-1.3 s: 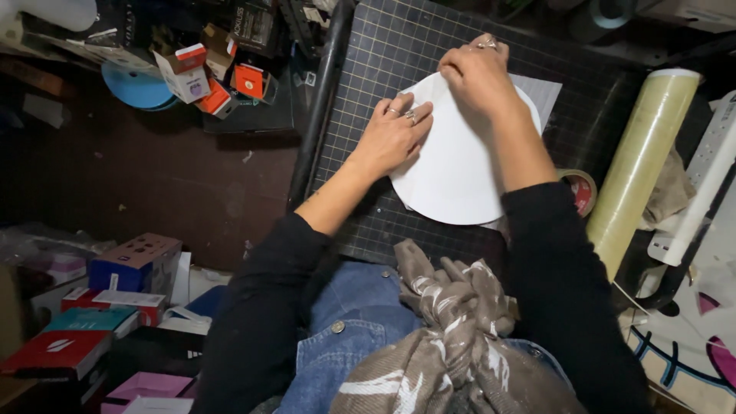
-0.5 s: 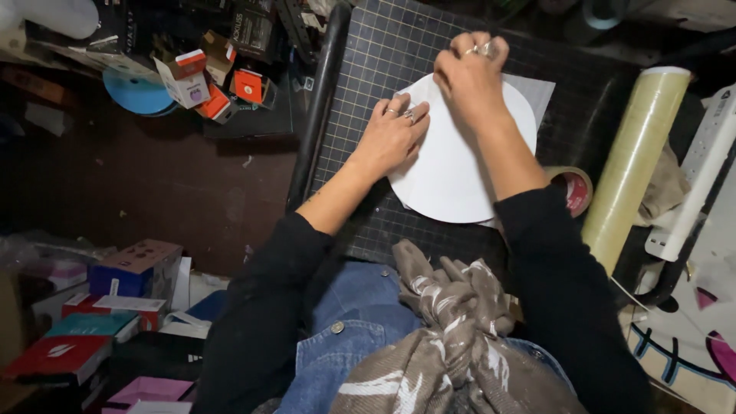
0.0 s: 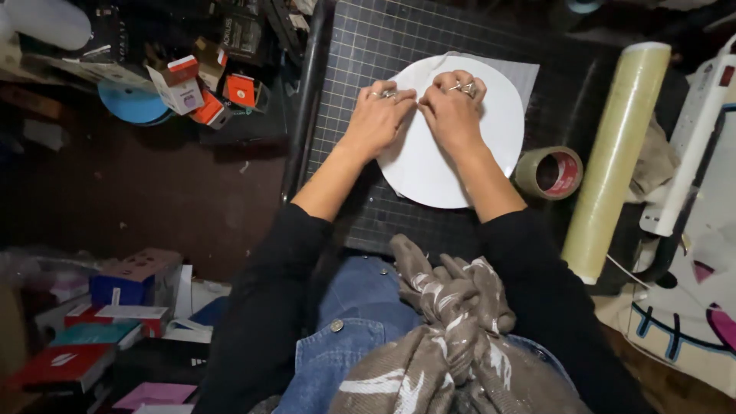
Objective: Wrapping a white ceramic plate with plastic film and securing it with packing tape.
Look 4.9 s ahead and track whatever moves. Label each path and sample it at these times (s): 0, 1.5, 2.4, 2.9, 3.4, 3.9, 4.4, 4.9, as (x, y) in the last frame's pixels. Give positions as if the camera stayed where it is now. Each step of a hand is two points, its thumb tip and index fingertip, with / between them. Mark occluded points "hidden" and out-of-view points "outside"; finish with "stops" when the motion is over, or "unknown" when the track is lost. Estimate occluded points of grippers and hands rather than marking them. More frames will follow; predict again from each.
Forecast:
roll of clear packing tape: (549, 174) (579, 170) (570, 299) (576, 303) (563, 309) (558, 304) (552, 296) (536, 271)
left hand: (406, 115)/(413, 101) (441, 196)/(462, 175) (501, 244)/(506, 152) (496, 236)/(509, 155) (486, 207)/(515, 153) (477, 210)/(511, 177) (478, 211)/(498, 189) (480, 201)/(503, 164)
right hand: (420, 106)/(426, 105) (536, 176)/(539, 166) (496, 237)/(503, 235) (497, 236)/(499, 234) (493, 246)/(493, 240) (490, 247)/(490, 239) (489, 241)/(490, 238) (492, 241)/(494, 238)

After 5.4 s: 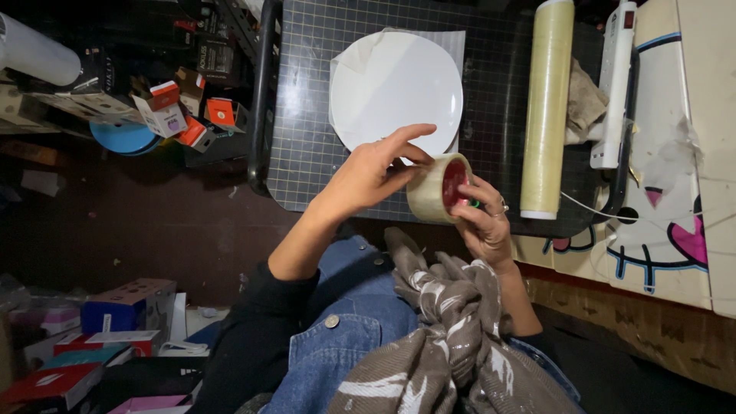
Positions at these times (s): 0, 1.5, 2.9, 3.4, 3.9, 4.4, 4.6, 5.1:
left hand: (414, 172)/(432, 126) (422, 176)/(427, 159) (414, 182)/(416, 156) (415, 181)/(417, 161) (415, 185)/(411, 163) (422, 199)/(414, 172) (421, 190)/(414, 181) (416, 184)/(415, 179)
right hand: (450, 215)/(450, 211) (448, 214)/(453, 209) (444, 220)/(450, 208) (439, 212)/(443, 211) (445, 219)/(447, 212) (437, 223)/(442, 212) stops

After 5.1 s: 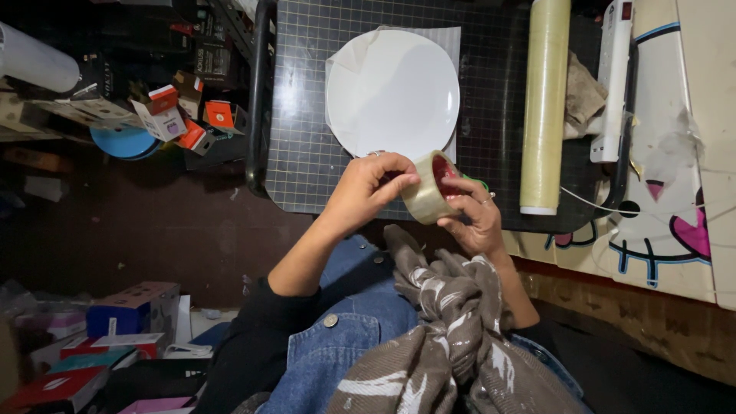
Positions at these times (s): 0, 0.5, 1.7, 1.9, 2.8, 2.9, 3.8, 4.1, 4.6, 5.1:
roll of clear packing tape: (431, 187) (431, 189) (431, 192) (433, 194) (440, 207) (447, 212) (423, 212) (402, 184) stops
left hand: (414, 182)/(413, 178) (409, 177)/(413, 176) (406, 179)/(403, 172) (410, 181)/(404, 173) (405, 175)/(399, 167) (411, 176)/(404, 168) (362, 130)/(356, 123) (382, 155)/(379, 146) (407, 152)/(403, 143) (413, 140)/(406, 127)
right hand: (435, 223)/(440, 211) (435, 225)/(443, 214) (434, 225)/(444, 213) (436, 228)/(447, 215) (440, 246)/(458, 231) (451, 255)/(452, 233) (416, 251)/(434, 234) (409, 213)/(410, 201) (448, 190)/(435, 175) (476, 200)/(477, 178)

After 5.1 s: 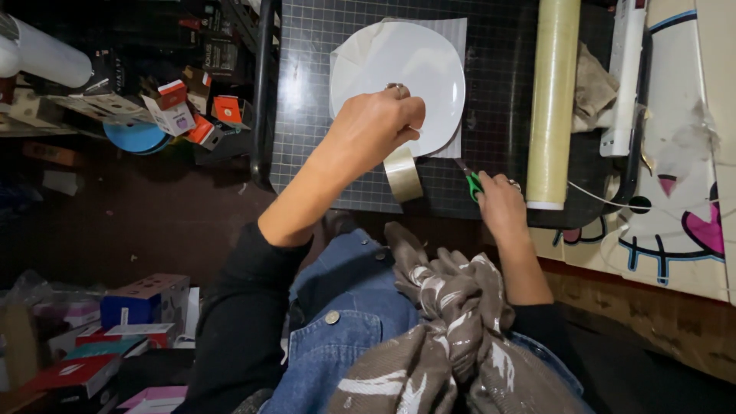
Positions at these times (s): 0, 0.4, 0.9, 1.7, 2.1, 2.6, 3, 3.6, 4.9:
roll of clear packing tape: (403, 175) (403, 175) (403, 175) (403, 175) (403, 175) (399, 179) (397, 178) (401, 179) (373, 193)
green-handled scissors: (473, 181) (464, 174) (433, 165) (443, 154) (472, 165) stops
strip of clear tape: hidden hidden hidden (329, 129) (350, 155) (354, 152) (359, 157) (363, 156) (373, 128)
left hand: (414, 137)/(407, 124) (414, 134)/(412, 119) (410, 134)/(407, 119) (331, 127)/(322, 122) (329, 156)/(362, 158) (336, 147)/(391, 152) (340, 149)/(391, 151) (344, 152)/(391, 151) (362, 126)/(399, 145)
right hand: (480, 198)/(482, 176) (468, 193)/(471, 167) (453, 180)/(443, 156) (455, 177)/(451, 152) (467, 182)/(482, 172) (413, 215)/(422, 176) (400, 206)/(408, 188) (412, 178)/(424, 164) (401, 212)/(392, 194)

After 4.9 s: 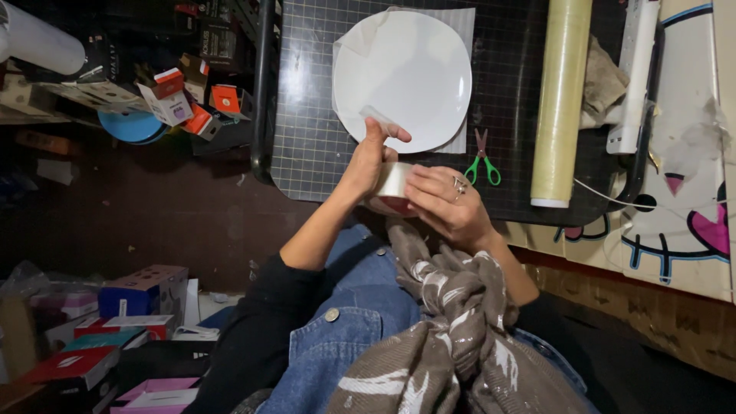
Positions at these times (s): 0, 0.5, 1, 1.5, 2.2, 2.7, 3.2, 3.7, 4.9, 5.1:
roll of clear packing tape: (394, 190) (411, 206) (412, 207) (413, 207) (411, 208) (413, 210) (420, 206) (413, 209) (407, 192) (406, 195)
strip of clear tape: (381, 121) (399, 118) (395, 116) (396, 115) (399, 118) (398, 120) (394, 112) (394, 115) (386, 147) (389, 142)
left hand: (369, 118)/(407, 139) (387, 116)/(436, 157) (380, 116)/(431, 156) (381, 116)/(432, 153) (384, 117)/(436, 155) (383, 117)/(434, 156) (376, 111)/(432, 150) (375, 114)/(430, 151) (379, 150)/(397, 180) (377, 142)/(394, 179)
right hand: (409, 207)/(401, 188) (413, 212)/(430, 187) (413, 218)/(420, 181) (428, 215)/(434, 188) (408, 227)/(418, 187) (414, 226)/(418, 199) (425, 230)/(441, 186) (414, 241)/(419, 186) (415, 198)/(421, 179) (421, 195)/(422, 188)

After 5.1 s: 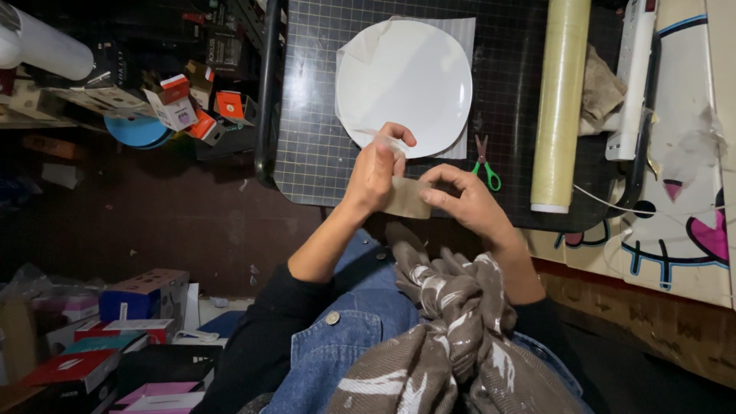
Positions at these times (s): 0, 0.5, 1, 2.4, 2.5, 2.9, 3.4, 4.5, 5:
roll of clear packing tape: (407, 198) (410, 204) (409, 203) (415, 155) (416, 156) (426, 156) (423, 180) stops
strip of clear tape: (391, 147) (412, 159) (416, 159) (382, 159) (386, 173) (388, 168) (407, 183) (417, 168) (420, 165)
left hand: (379, 147)/(395, 183) (411, 161)/(419, 148) (420, 165)/(421, 149) (368, 173)/(392, 114) (375, 187)/(396, 113) (372, 174)/(393, 114) (400, 203)/(400, 103) (409, 167)/(413, 133) (387, 142)/(387, 142)
right hand: (422, 200)/(423, 193) (427, 200)/(419, 195) (423, 200)/(417, 199) (437, 170)/(430, 155) (436, 174)/(432, 155) (445, 176)/(445, 156) (428, 208)/(423, 198) (439, 185)/(438, 180) (450, 189)/(448, 180)

